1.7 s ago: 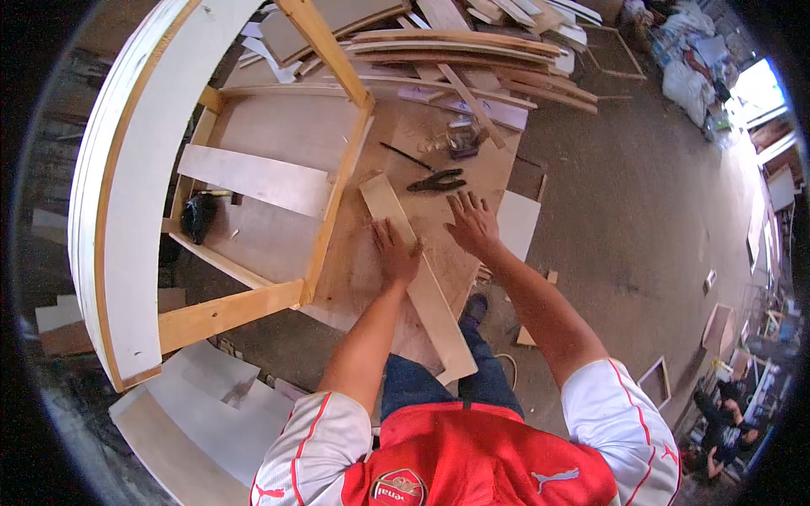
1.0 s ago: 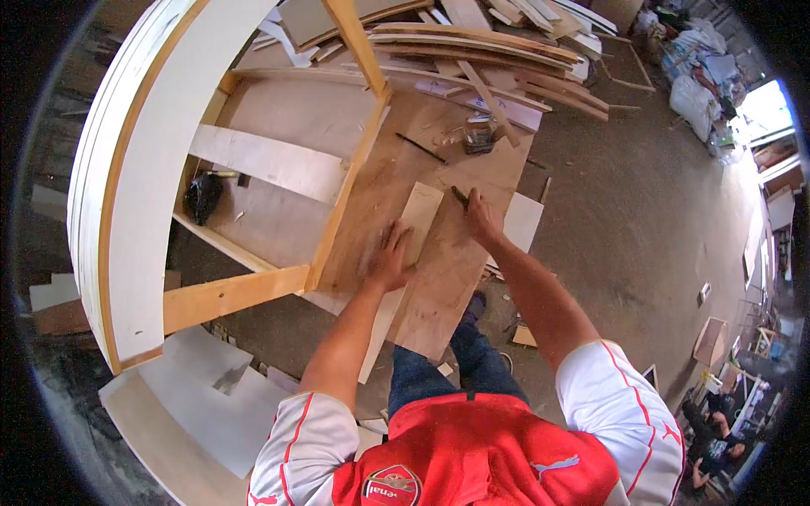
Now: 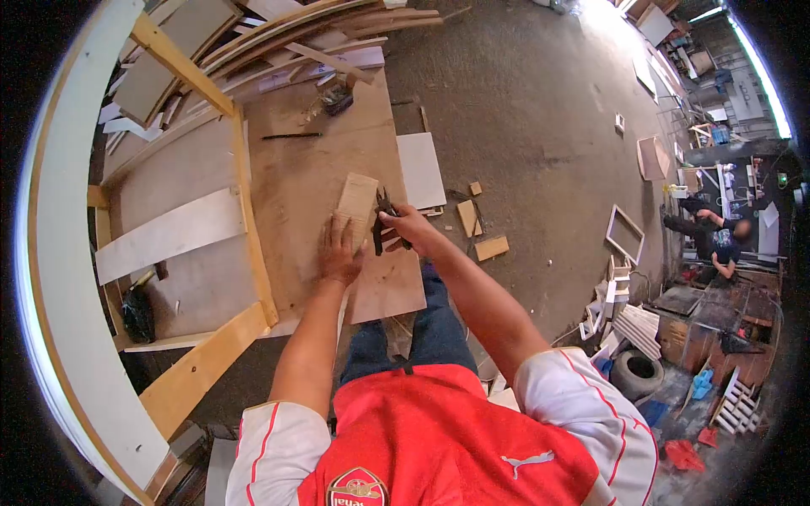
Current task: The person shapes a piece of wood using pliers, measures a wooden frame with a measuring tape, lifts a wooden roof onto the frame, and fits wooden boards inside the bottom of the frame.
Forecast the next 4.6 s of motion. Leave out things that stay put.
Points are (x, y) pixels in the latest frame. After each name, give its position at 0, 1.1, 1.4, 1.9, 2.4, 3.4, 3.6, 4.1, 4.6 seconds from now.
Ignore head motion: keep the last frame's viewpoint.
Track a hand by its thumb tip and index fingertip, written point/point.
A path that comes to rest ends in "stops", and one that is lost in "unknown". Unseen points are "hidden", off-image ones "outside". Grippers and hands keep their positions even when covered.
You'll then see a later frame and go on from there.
light wooden plank: (346, 247) (344, 253) (343, 255) (333, 273) stops
black pliers: (383, 218) (396, 212) (396, 211) (390, 208) (388, 197) stops
left hand: (363, 243)/(350, 219) (348, 222)/(335, 203) (348, 222)/(335, 203) (348, 220)/(336, 201) (347, 221)/(335, 203) (354, 222)/(335, 203) stops
right hand: (380, 213)/(378, 214) (393, 208)/(391, 213) (394, 206)/(390, 211) (390, 205)/(391, 210) (390, 214)/(391, 206) (387, 214)/(394, 211) (383, 211)/(391, 210) (389, 205)/(397, 202) (385, 208)/(395, 210)

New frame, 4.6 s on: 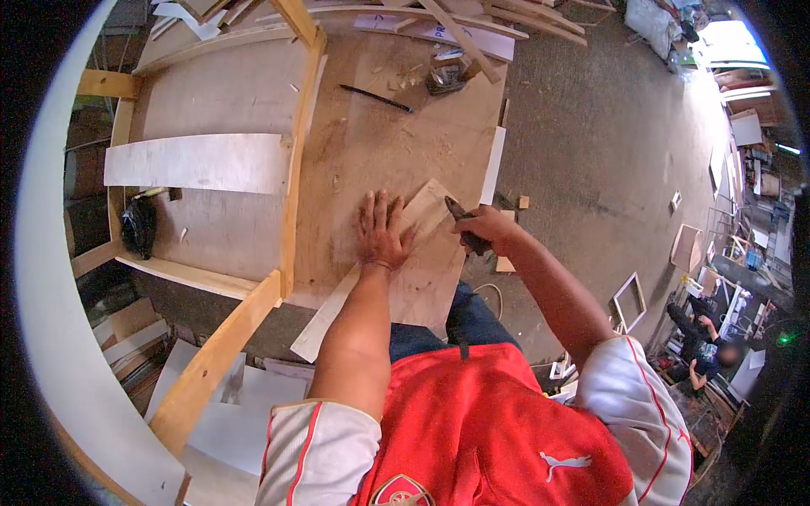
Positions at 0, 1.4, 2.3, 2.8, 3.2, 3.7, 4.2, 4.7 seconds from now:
black pliers: (464, 223) (457, 227) (451, 220) (455, 219) (465, 213) (451, 219) (452, 215) (482, 170)
right hand: (454, 229)/(462, 235) (455, 231)/(461, 229) (443, 221)/(453, 229) (442, 223)/(450, 227) (455, 215)/(462, 219) (442, 213)/(449, 222) (442, 223)/(451, 222) (471, 182)/(475, 177)

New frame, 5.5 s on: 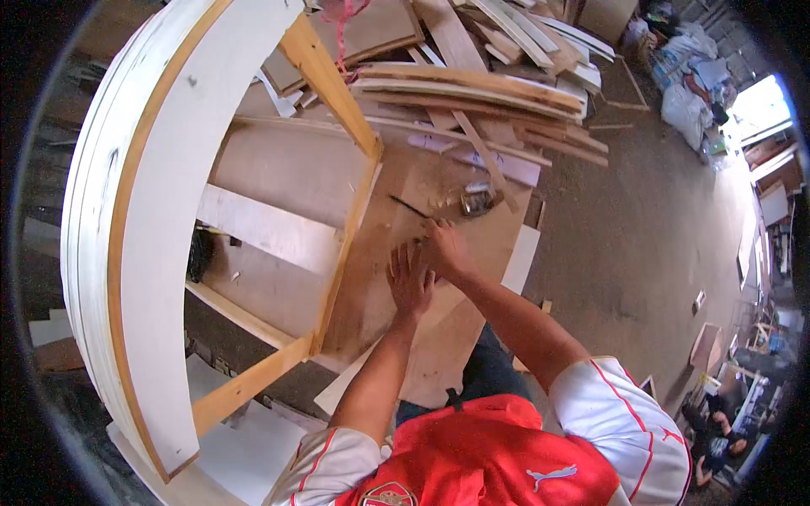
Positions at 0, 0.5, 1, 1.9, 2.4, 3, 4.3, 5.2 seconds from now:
pink measuring tape: (342, 30) (342, 30) (344, 36) (315, 447) outside outside (228, 445) (358, 366)
left hand: (431, 271)/(417, 249) (410, 134)/(394, 115) (406, 171)/(392, 153) (360, 436)/(366, 423) outside (244, 489)/(250, 486) (237, 418)/(244, 422) (356, 357)/(355, 359)
right hand: (431, 239)/(428, 228) (370, 80)/(370, 68) (366, 78)/(365, 75) (358, 448)/(338, 444) outside outside (224, 445)/(228, 437) (368, 368)/(372, 361)

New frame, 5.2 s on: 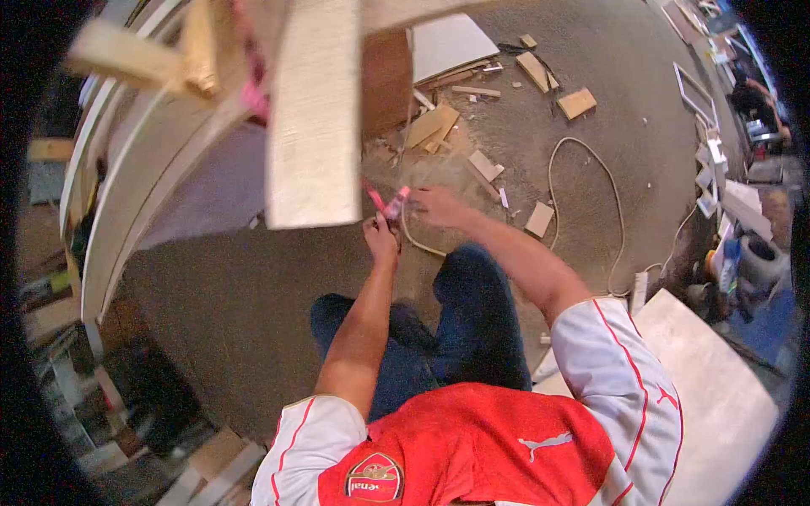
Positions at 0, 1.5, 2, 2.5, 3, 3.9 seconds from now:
pink measuring tape: (390, 206) (401, 193) (407, 187) (409, 182) (417, 172) (417, 173)
long white cable: (570, 139) (515, 129) (539, 121) (560, 115) (524, 110) (524, 119)
left hand: (382, 213)/(386, 221) (378, 171)/(371, 174) (401, 159)/(399, 168) (421, 146)/(416, 152) (422, 141)/(422, 147) (413, 156)/(413, 162)
right hand: (415, 214)/(410, 199) (415, 131)/(407, 123) (446, 111)/(443, 108) (496, 46)/(495, 47) (416, 87)/(420, 77) (437, 123)/(438, 123)

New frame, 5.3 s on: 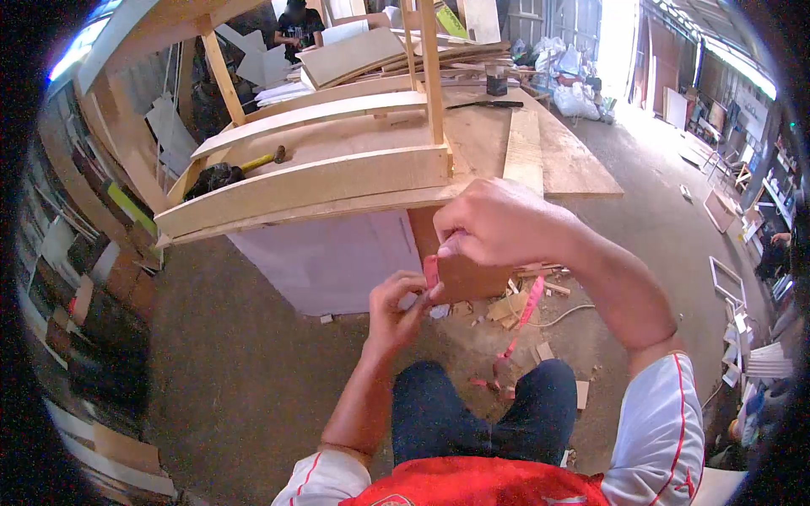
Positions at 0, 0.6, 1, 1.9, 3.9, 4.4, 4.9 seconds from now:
pink measuring tape: (437, 263) (469, 88) (462, 55) hidden (416, 12) outside outside
left hand: (437, 290)/(430, 289) (440, 176)/(438, 168) (431, 184)/(424, 185) unknown
right hand: (455, 245)/(463, 239) (499, 24)/(503, 13) outside unknown

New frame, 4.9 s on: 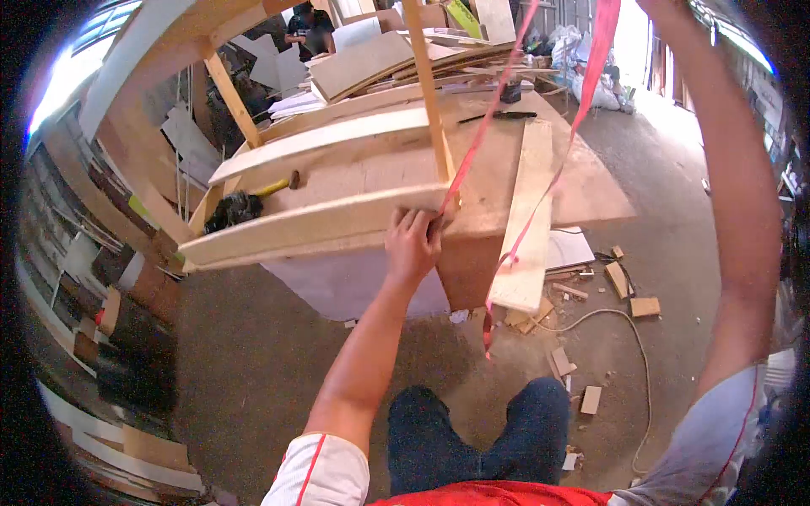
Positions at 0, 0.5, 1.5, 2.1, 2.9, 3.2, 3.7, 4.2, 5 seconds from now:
pink measuring tape: outside outside hidden (73, 274) (112, 207) (133, 176) (172, 127) (199, 101) (251, 63)

